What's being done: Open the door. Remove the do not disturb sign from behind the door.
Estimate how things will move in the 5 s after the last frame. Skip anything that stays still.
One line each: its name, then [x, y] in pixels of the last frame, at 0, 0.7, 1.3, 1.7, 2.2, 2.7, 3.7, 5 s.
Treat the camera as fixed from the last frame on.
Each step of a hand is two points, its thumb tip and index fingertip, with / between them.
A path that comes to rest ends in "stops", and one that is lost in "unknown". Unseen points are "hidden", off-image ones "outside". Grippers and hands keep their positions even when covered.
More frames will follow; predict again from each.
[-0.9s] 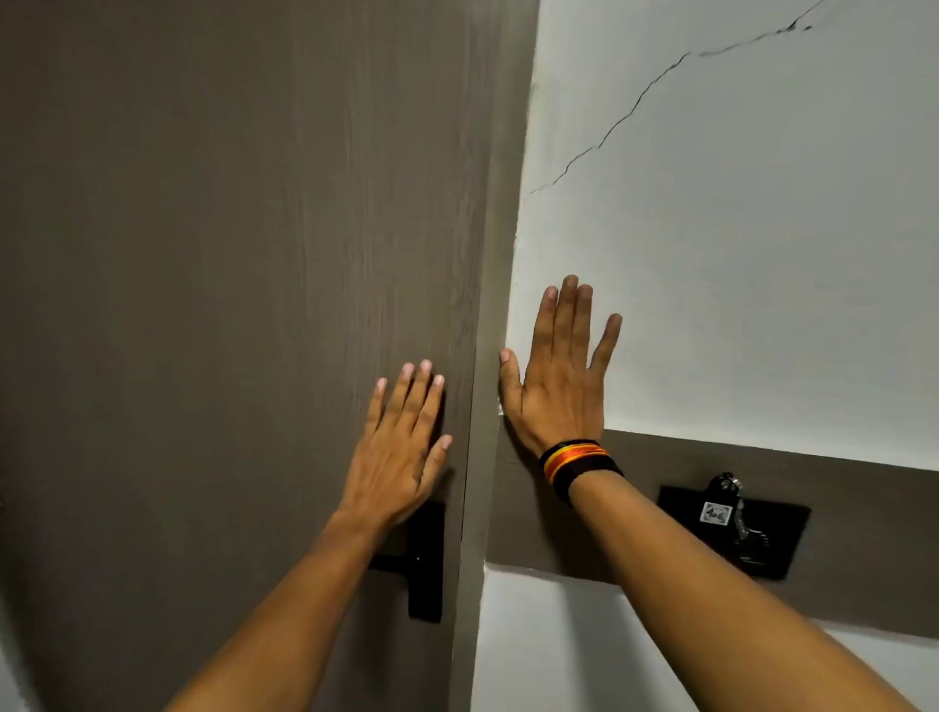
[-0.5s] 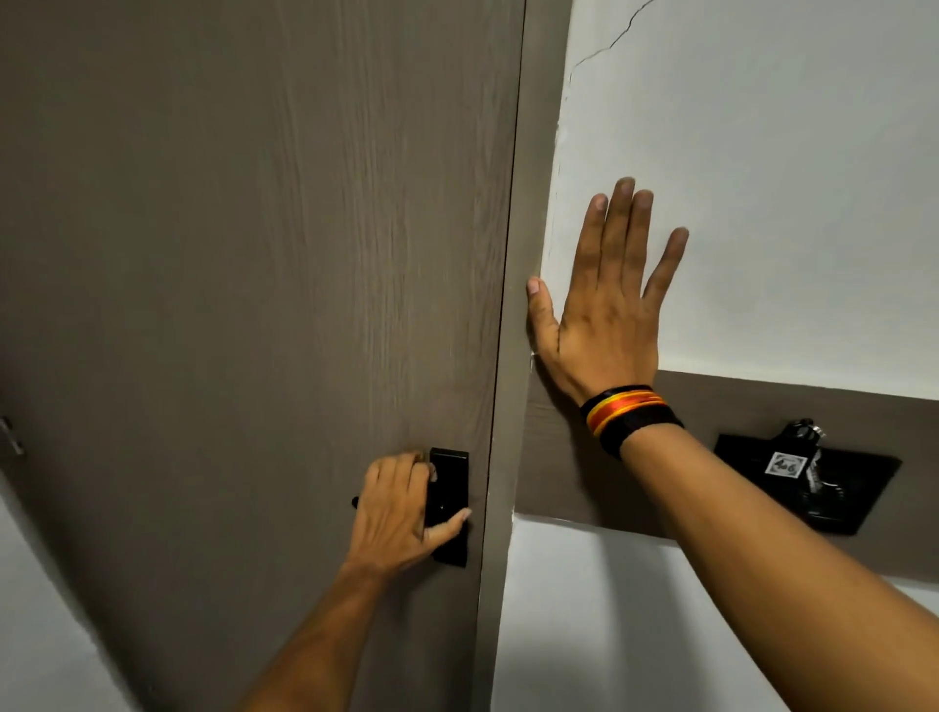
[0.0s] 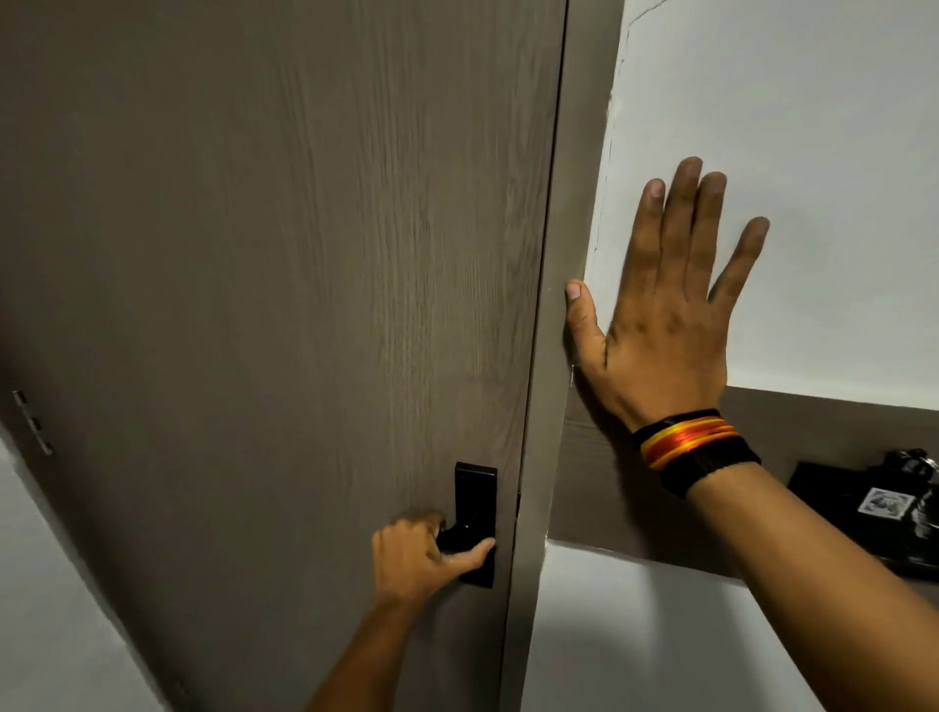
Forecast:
brown wooden door with black handle: [308, 338] [289, 400] [240, 434] [189, 455] [36, 538] outside outside [234, 427]
white do not disturb sign: hidden hidden hidden outside outside outside outside [630, 524]
left hand: [489, 540]/[435, 553] [478, 560]/[445, 604] [437, 685]/[371, 667] outside outside outside outside [457, 624]/[390, 648]
right hand: [581, 273]/[672, 178] [577, 278]/[655, 186] [535, 645]/[517, 586] outside outside outside [248, 642]/[259, 659] [599, 474]/[646, 496]

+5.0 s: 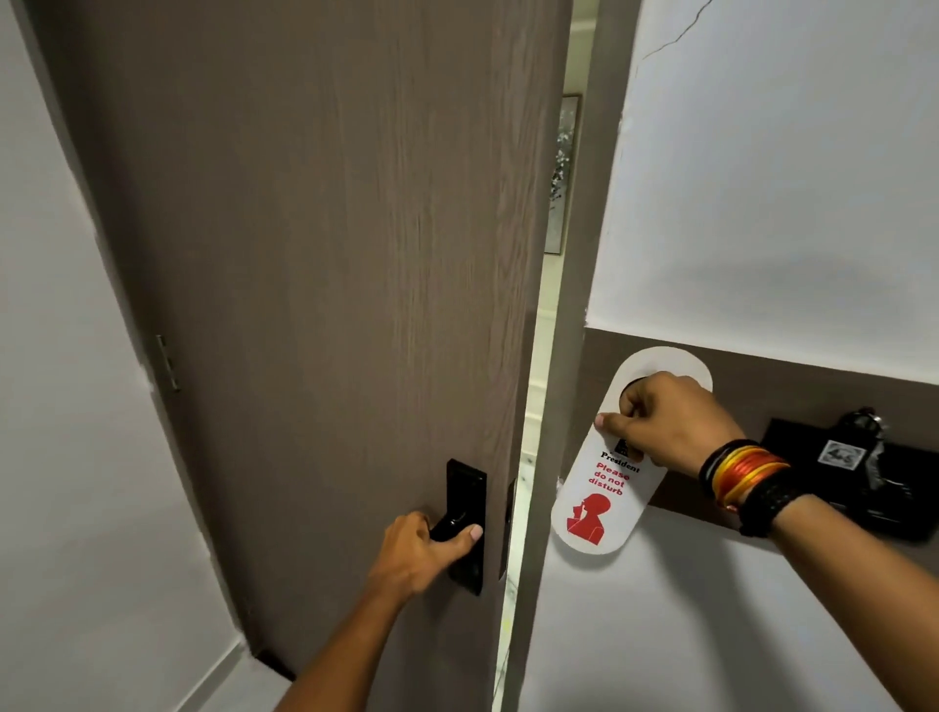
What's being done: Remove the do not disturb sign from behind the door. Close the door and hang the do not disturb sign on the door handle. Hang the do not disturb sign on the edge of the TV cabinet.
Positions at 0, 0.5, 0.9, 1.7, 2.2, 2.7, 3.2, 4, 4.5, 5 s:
brown wooden door with black handle: [337, 338] [366, 322] [373, 323] [346, 313] [304, 341] [90, 281] [90, 281] [90, 281] hidden hidden
white do not disturb sign: [622, 458] [627, 454] [624, 448] [617, 450] [622, 457] [582, 435] [686, 458] outside outside outside
left hand: [478, 530]/[425, 544] [502, 487]/[458, 509] [505, 469]/[473, 493] [517, 471]/[459, 479] [516, 467]/[460, 473] [558, 426]/[564, 434] [637, 446]/[654, 464] outside outside outside
right hand: [600, 415]/[638, 437] [598, 421]/[628, 445] [596, 418]/[625, 445] [591, 419]/[616, 443] [596, 426]/[623, 450] [565, 374]/[591, 392] [750, 472]/[738, 484] outside outside outside

